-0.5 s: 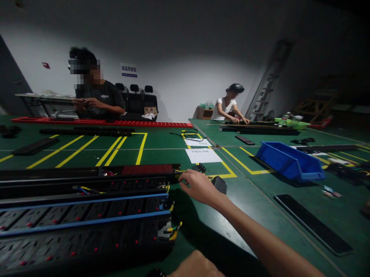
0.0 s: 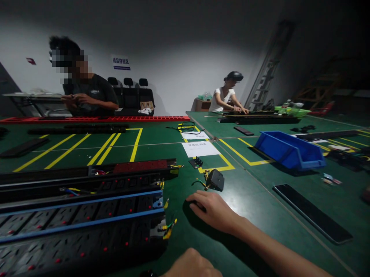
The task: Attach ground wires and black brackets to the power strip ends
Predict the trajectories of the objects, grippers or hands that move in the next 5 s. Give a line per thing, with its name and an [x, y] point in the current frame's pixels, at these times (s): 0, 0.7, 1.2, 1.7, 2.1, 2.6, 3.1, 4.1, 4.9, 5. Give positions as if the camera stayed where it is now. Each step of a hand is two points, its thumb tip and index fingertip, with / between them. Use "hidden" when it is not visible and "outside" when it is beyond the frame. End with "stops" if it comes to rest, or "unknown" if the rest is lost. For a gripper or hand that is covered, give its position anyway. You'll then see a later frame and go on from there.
short yellow-green ground wire: [198, 182] [198, 182] [204, 182] [206, 185] [207, 184] hidden hidden [194, 200] stops
right hand: [194, 205]/[187, 204] [216, 178]/[209, 175] [221, 183]/[213, 183] [217, 187]/[213, 187] [215, 183]/[208, 182] [193, 211]/[188, 213] [189, 206]/[183, 201] [183, 227]/[178, 228] [175, 226]/[175, 224] [176, 231]/[178, 228]

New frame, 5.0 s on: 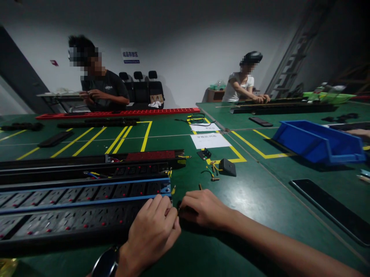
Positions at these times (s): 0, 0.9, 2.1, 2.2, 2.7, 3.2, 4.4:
right hand: [181, 214]/[184, 212] [185, 216]/[186, 214] [192, 214]/[184, 210] [191, 214]/[182, 207] [191, 214]/[186, 213] [190, 215]/[183, 211] [184, 206]/[182, 207]

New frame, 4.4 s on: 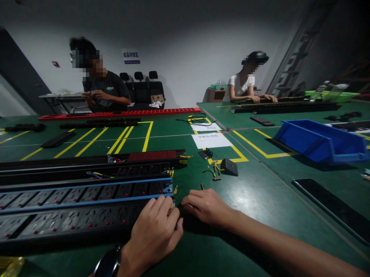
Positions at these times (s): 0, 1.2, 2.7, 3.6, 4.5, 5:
short yellow-green ground wire: [202, 187] [202, 187] [182, 207] stops
left hand: [176, 215]/[176, 220] [176, 215]/[176, 221] [169, 204]/[172, 204] [173, 205]/[176, 205] [178, 218]/[178, 213] [177, 215]/[178, 214]
right hand: [186, 205]/[183, 206] [208, 184]/[199, 185] [188, 205]/[187, 208] stops

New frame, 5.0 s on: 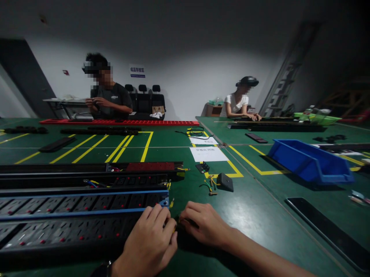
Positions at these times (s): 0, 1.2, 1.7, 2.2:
black plastic end bracket: [225, 182] [229, 180] [237, 177] [225, 183]
right hand: [184, 221]/[181, 223] [226, 185]/[223, 174] [235, 179]/[234, 173] [222, 186]/[220, 176]

